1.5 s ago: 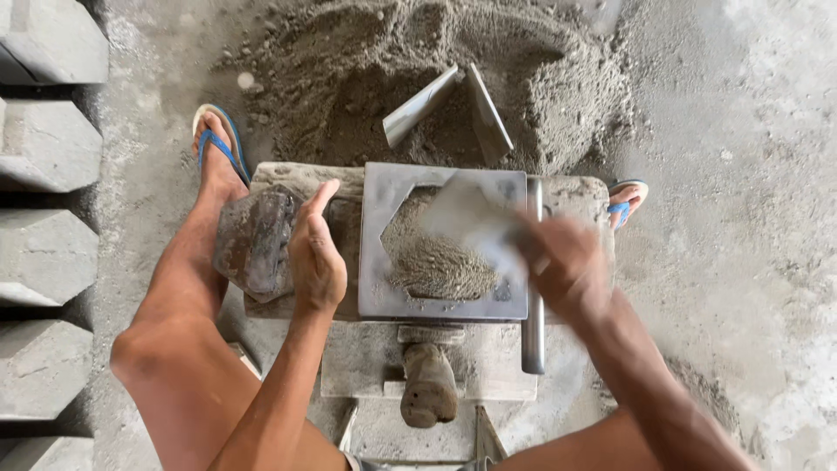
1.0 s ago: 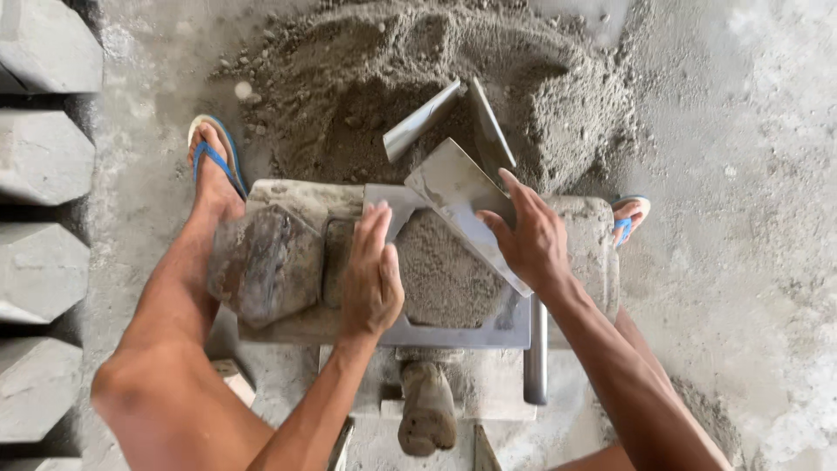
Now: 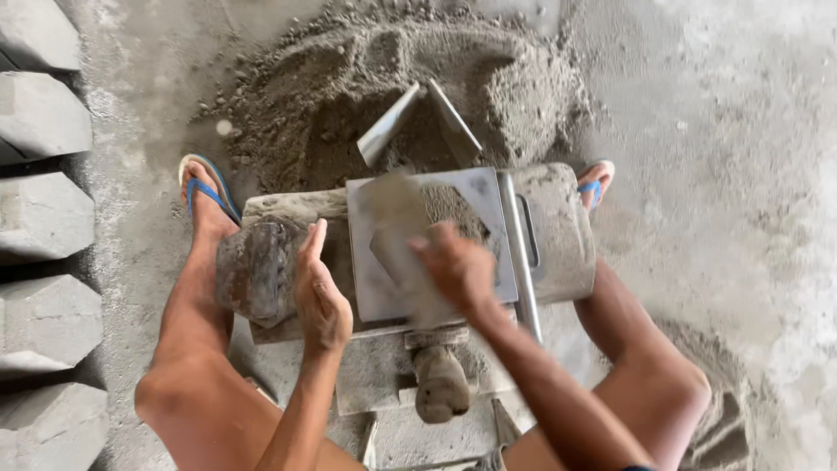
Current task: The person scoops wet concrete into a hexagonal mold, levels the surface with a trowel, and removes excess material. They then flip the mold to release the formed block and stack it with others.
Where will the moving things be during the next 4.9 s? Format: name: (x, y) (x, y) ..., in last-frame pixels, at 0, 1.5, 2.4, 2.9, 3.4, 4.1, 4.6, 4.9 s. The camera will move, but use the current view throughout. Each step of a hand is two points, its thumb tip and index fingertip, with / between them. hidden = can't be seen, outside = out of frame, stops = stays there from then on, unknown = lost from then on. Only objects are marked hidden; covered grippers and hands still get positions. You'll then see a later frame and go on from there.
flat rectangular metal trowel: (405, 246) (723, 467) (443, 283) (498, 309) (500, 235) (406, 280) (489, 187) (460, 233)
left hand: (316, 273)/(327, 230) outside/(831, 356) (304, 202)/(326, 182) (341, 206)/(362, 186) (356, 222)/(365, 194) (301, 255)/(301, 215) (377, 257)/(373, 227) (377, 251)/(374, 219)
right hand: (419, 256)/(442, 243) outside (451, 289)/(470, 261) (500, 316)/(522, 288) (509, 250)/(516, 216) (428, 288)/(436, 270) (503, 201)/(522, 198) (481, 241)/(497, 240)

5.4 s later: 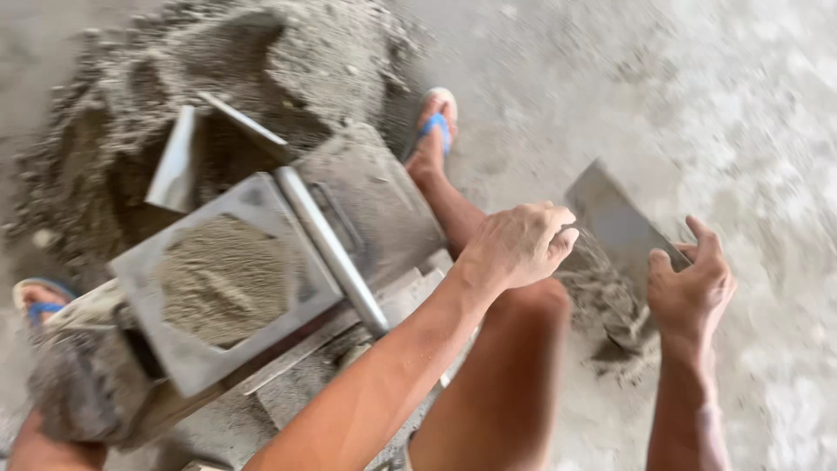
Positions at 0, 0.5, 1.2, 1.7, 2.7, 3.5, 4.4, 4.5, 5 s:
flat rectangular metal trowel: (625, 229) (630, 304) stops
hexagonal metal press lid with handle: (86, 386) (86, 386) (88, 385) (72, 381) (240, 279) (233, 282) stops
steel pipe: (332, 251) (332, 251) (332, 251) (332, 251) (334, 254) (171, 336) (211, 345) (206, 320) (221, 350)
left hand: (560, 240)/(542, 250) (473, 241)/(469, 253) (80, 365)/(42, 392) (63, 368)/(27, 367) (257, 284)/(230, 266) (225, 372)/(137, 300) (235, 369)/(134, 307) (234, 366)/(130, 306) (231, 368)/(137, 303)
right hand: (662, 262)/(683, 228) (542, 225)/(543, 229) (73, 399)/(58, 385) (328, 256)/(346, 249) (354, 252)/(362, 237) (137, 337)/(178, 335) (167, 329)/(206, 360) (170, 313)/(210, 328) (172, 346)/(225, 364)

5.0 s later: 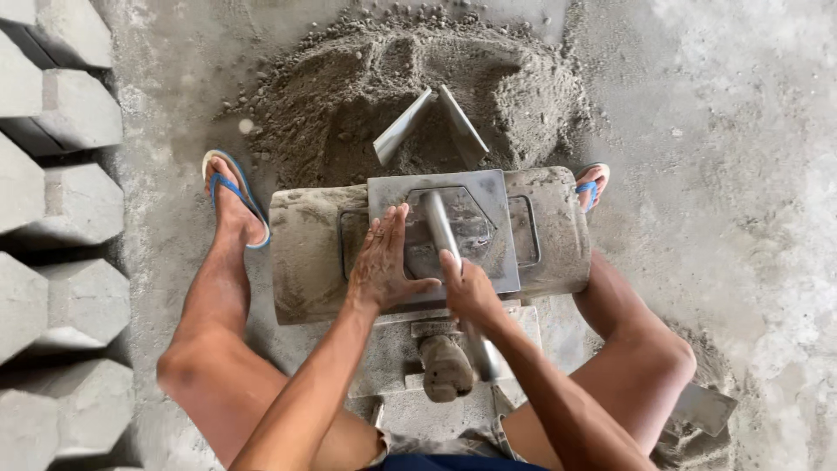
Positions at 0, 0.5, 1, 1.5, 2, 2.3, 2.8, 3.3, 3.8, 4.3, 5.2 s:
square metal mold with hexagonal cavity: (442, 238) (442, 238) (442, 238) (442, 238) (442, 238) (442, 238) (442, 238) (442, 238) (442, 238) (443, 246) (459, 338)
hexagonal metal press lid with handle: (442, 234) (442, 234) (442, 234) (442, 234) (442, 234) (442, 234) (442, 234) (442, 234) (442, 234) (442, 234) (460, 336)
steel pipe: (460, 283) (495, 217) (478, 254) (473, 277) (497, 227) (470, 274) (473, 284) (540, 269) (583, 232) (587, 238) (587, 238)
left hand: (443, 299)/(405, 220) (443, 285)/(404, 218) (444, 281)/(405, 216) (446, 281)/(406, 216) (441, 281)/(401, 217) (441, 278)/(403, 217) (447, 280)/(406, 215) (484, 244)/(457, 192) (555, 194)/(563, 189) (344, 219)/(349, 230) (363, 301)/(362, 327)
right hand: (440, 263)/(447, 294) (488, 228)/(478, 244) (469, 253)/(470, 274) (462, 264)/(465, 291) (484, 261)/(493, 248) (459, 262)/(460, 287) (461, 271)/(465, 297) (536, 255)/(532, 288) (575, 235)/(596, 231) (521, 199)/(519, 196) (538, 288)/(536, 286)

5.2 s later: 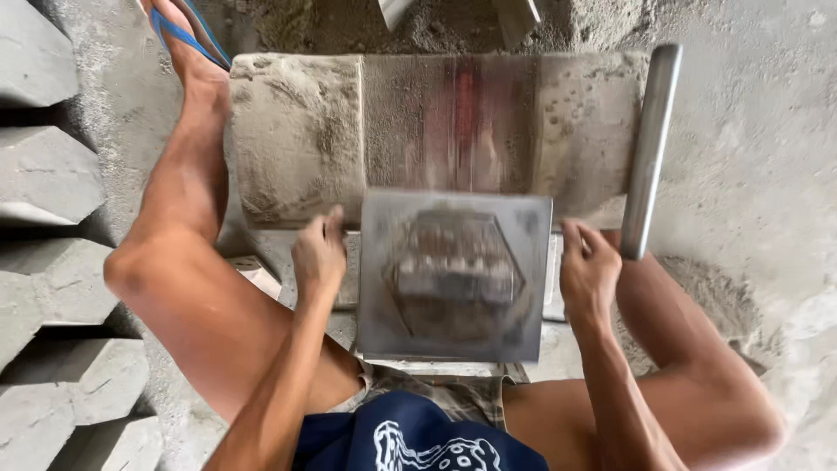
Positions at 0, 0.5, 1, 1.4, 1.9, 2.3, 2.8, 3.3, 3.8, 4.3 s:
square metal mold with hexagonal cavity: (454, 276) (452, 307) (442, 290) (442, 290) (442, 290) (442, 290) (442, 290) (442, 290) (442, 290) hidden
hexagonal metal press lid with handle: (455, 275) (460, 352) (450, 326) (451, 344) (442, 343) (276, 190) (257, 174) (257, 174) (257, 174) hidden
fresh hexagonal concrete block: hidden (456, 291) (437, 338) (437, 338) (437, 338) (437, 338) (437, 338) (447, 342) (405, 228) hidden
left hand: (339, 217)/(339, 246) (361, 267)/(366, 284) (371, 261)/(374, 274) (470, 391)/(461, 338) (463, 377)/(450, 331) (300, 191)/(263, 179) (290, 227)/(300, 220) (356, 295)/(404, 281) (255, 203)/(337, 167) unknown
right hand: (567, 226)/(563, 223) (543, 275)/(541, 277) (547, 283)/(540, 271) (474, 379)/(481, 340) (468, 370)/(470, 334) (293, 169)/(274, 164) (379, 207)/(359, 181) (542, 310)/(504, 283) (552, 185)/(487, 160) unknown

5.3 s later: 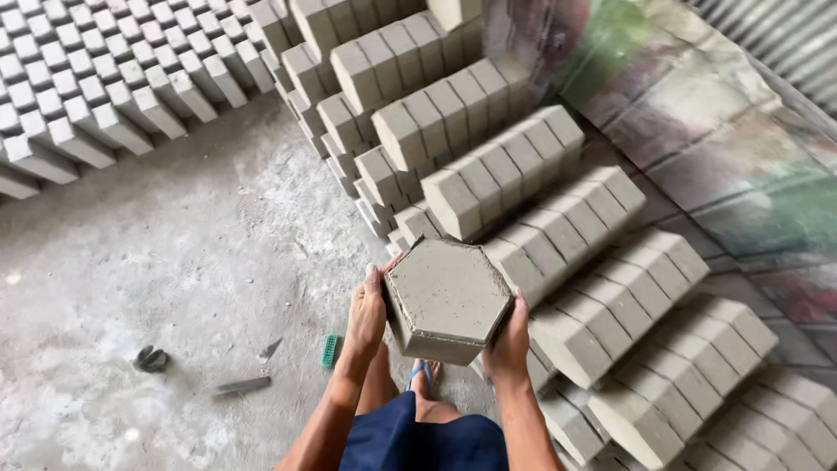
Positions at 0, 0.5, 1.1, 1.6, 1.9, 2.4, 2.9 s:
fresh hexagonal concrete block: (446, 298) (313, 89) outside outside outside stops
left hand: (373, 277)/(404, 267) (268, 53)/(299, 68) outside outside outside outside outside
right hand: (516, 305)/(490, 295) (380, 112)/(364, 107) (399, 34)/(395, 27) outside/(432, 3) outside/(438, 13) stops

